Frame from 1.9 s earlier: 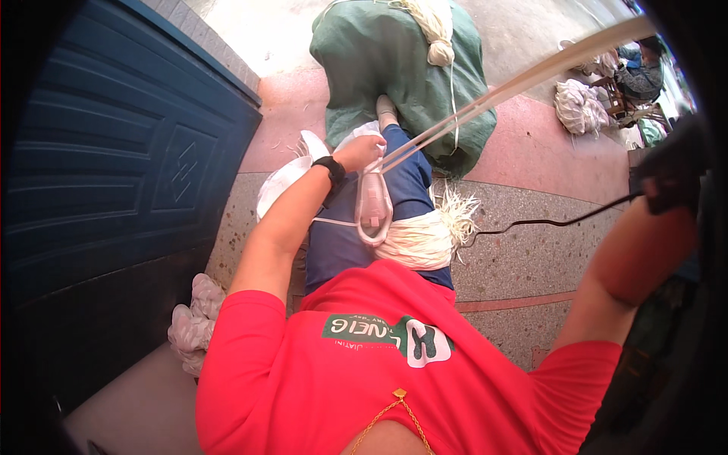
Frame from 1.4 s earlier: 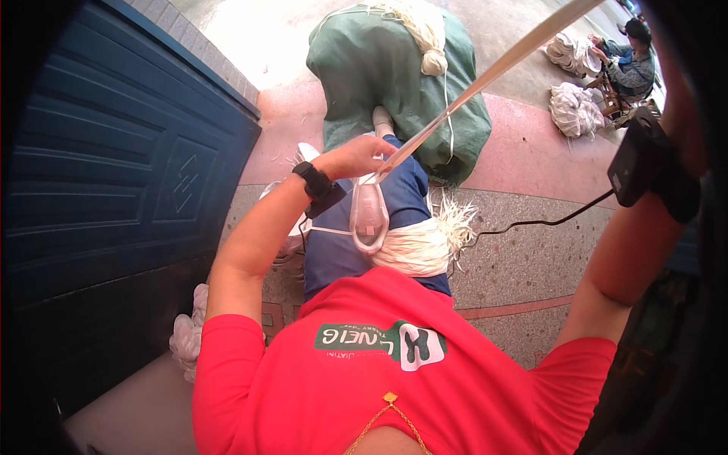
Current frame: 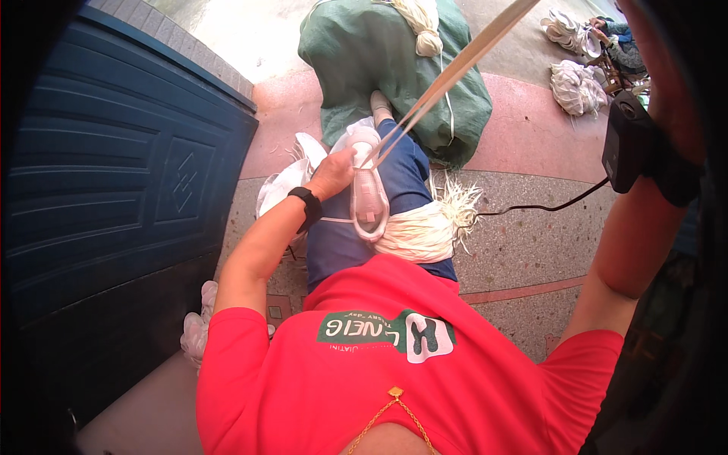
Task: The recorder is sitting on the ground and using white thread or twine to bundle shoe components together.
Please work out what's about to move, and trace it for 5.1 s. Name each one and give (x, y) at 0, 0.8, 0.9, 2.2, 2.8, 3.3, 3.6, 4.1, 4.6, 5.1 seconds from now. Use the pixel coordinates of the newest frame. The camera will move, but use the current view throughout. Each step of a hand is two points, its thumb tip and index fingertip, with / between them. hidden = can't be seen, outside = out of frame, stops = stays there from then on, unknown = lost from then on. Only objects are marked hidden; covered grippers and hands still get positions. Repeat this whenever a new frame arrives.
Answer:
white flat shoelace: (427, 102) (394, 129) (385, 144) (365, 170) (367, 170) (363, 172) (383, 164) (390, 152) (384, 161) (378, 169)
left hand: (353, 162)/(358, 154) (312, 115)/(318, 120) (277, 97)/(283, 104) (346, 179)/(345, 182) (356, 177)/(347, 175) (352, 186)/(350, 183) (374, 156)/(374, 144) (376, 149)/(374, 134) (367, 156)/(368, 143) (351, 167)/(350, 151)
right hand: (645, 46)/(636, 33) (641, 70)/(635, 62) (644, 78)/(638, 70) (386, 177)/(384, 177) (381, 178)/(388, 178) (382, 183)/(380, 177) stops

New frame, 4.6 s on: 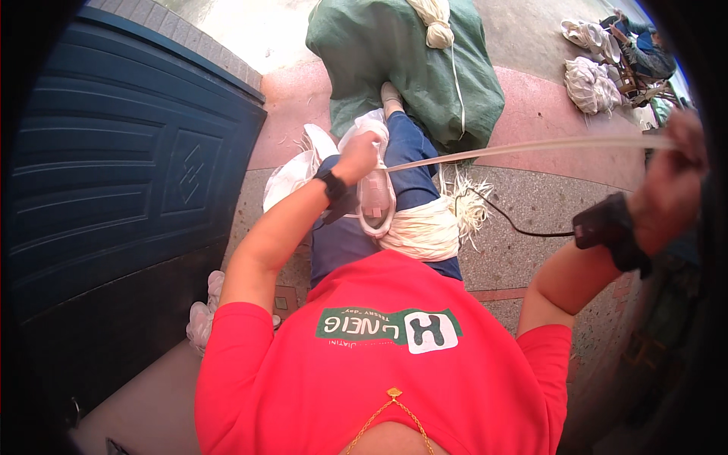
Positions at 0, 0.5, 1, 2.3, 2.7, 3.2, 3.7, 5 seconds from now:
white flat shoelace: (393, 156) (386, 164) (381, 161) (377, 173) (374, 173) (376, 170) (376, 172) (385, 153)
left hand: (376, 151)/(378, 137) (359, 162)/(359, 145) (352, 157)/(354, 147) (351, 170)/(352, 178) (353, 182)/(353, 186) (365, 180)/(356, 183) (364, 191)/(359, 184) (378, 154)/(374, 147)

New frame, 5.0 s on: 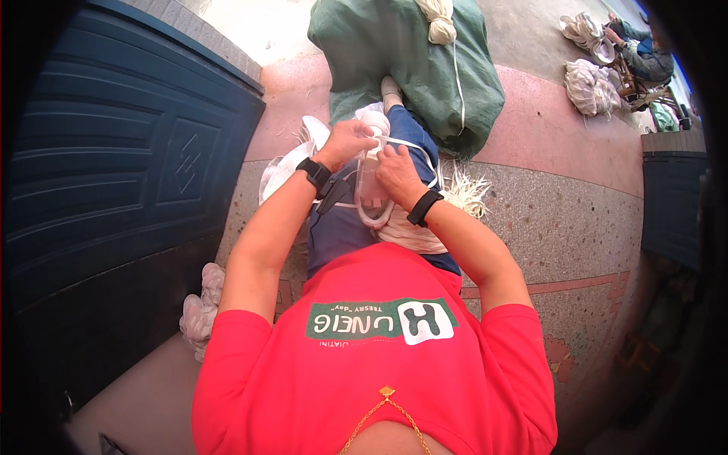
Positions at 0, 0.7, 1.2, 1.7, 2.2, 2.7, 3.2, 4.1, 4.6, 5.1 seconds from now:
white flat shoelace: (384, 142) (429, 150) (392, 166) (377, 166) (376, 162) (378, 161) (379, 163) (374, 164) (369, 161) (376, 163)
left hand: (377, 144)/(373, 136) (367, 172)/(366, 169) (370, 143)/(371, 146) (371, 174)/(368, 170) (371, 175)/(367, 176) (378, 177)/(379, 167) (377, 174)/(373, 161) (369, 198)/(376, 190) (369, 195)/(376, 188) (362, 171)/(370, 156)
right hand: (383, 176)/(385, 175) (650, 87)/(639, 68) (469, 119)/(461, 111) (386, 178)/(386, 180) (386, 175)/(387, 174) (391, 179)/(392, 176) (385, 172)/(382, 167) (387, 180)/(387, 179) (380, 178)/(377, 170) (380, 175)/(375, 168)

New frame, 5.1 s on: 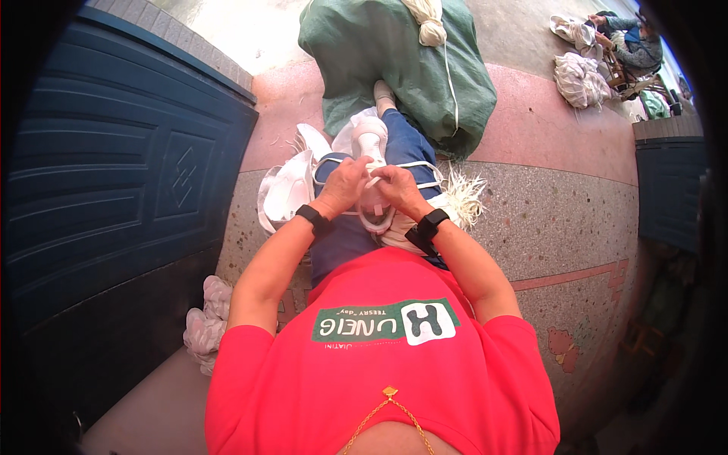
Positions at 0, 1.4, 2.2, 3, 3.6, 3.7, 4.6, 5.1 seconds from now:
white flat shoelace: (374, 169) (365, 168) (384, 181) (372, 177) stops
left hand: (361, 179)/(369, 163) (329, 158)/(330, 157) (362, 176)/(354, 172) (321, 170)/(317, 170) (311, 146)/(319, 151) (301, 144)/(312, 148) (348, 194)/(346, 193) (351, 187)/(351, 189)
right hand: (379, 182)/(374, 175) (394, 179)/(392, 178) (505, 226)/(503, 218) (417, 188)/(410, 176) (412, 185)/(408, 179) (420, 166)/(416, 153) (404, 186)/(407, 185) (401, 180)/(402, 182)

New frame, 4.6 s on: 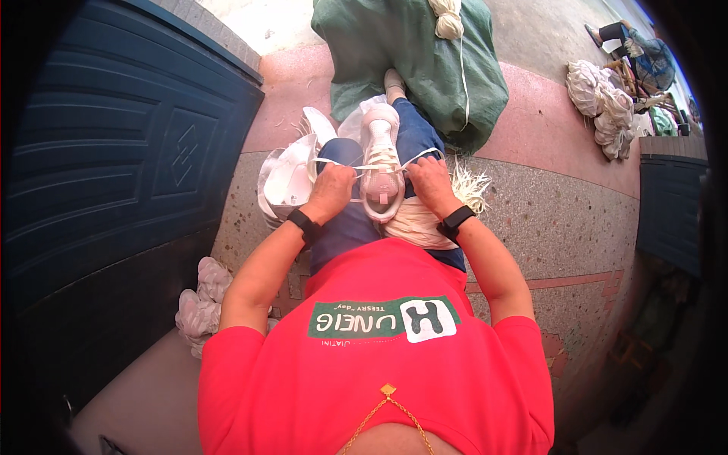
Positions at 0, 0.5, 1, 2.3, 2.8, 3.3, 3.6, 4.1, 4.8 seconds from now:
white flat shoelace: (381, 165) (380, 165) (380, 164) (397, 152) (397, 163) (391, 158) (386, 161) (400, 168) (379, 162)
left hand: (353, 181)/(351, 180) (355, 173)/(355, 176) (356, 174)/(353, 178) (391, 157)/(385, 156) (400, 154)/(396, 148) (371, 132)/(369, 122) (375, 133)/(372, 126) (362, 163)/(367, 156) (350, 162)/(353, 150)
right hand: (410, 177)/(413, 175) (408, 170)/(408, 172) (405, 173)/(404, 173) (398, 178)/(399, 176) (378, 215)/(377, 212) (371, 218)/(371, 210) (364, 231)/(367, 224) (531, 124)/(513, 119) (370, 183)/(372, 183)

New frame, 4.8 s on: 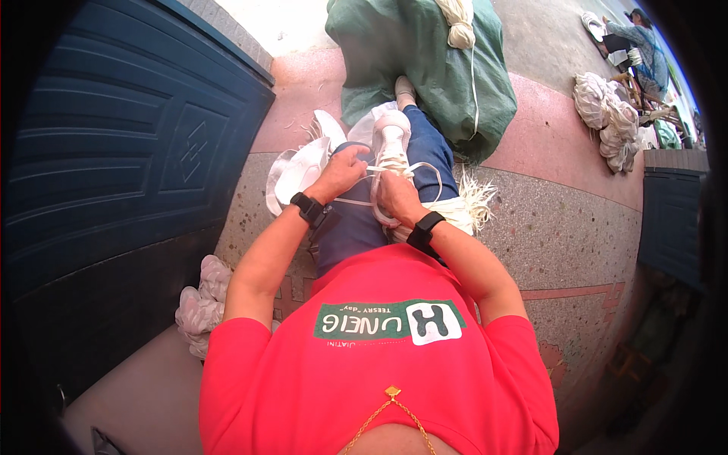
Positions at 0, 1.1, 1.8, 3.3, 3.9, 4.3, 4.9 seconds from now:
white flat shoelace: (392, 167) (406, 157) (396, 172) (392, 170) (394, 166) (397, 163) (389, 164)
left hand: (365, 166)/(367, 154) (414, 183)/(418, 180) (326, 139)/(329, 143) (378, 189)/(369, 192) (375, 193)/(374, 187) (390, 167)/(388, 168) (293, 180)/(288, 175)
right hand: (383, 188)/(384, 188) (447, 109)/(425, 118) (429, 190)/(429, 190) (412, 186)/(418, 188) (419, 187)/(419, 183) (415, 169)/(414, 173) (462, 157)/(454, 150)

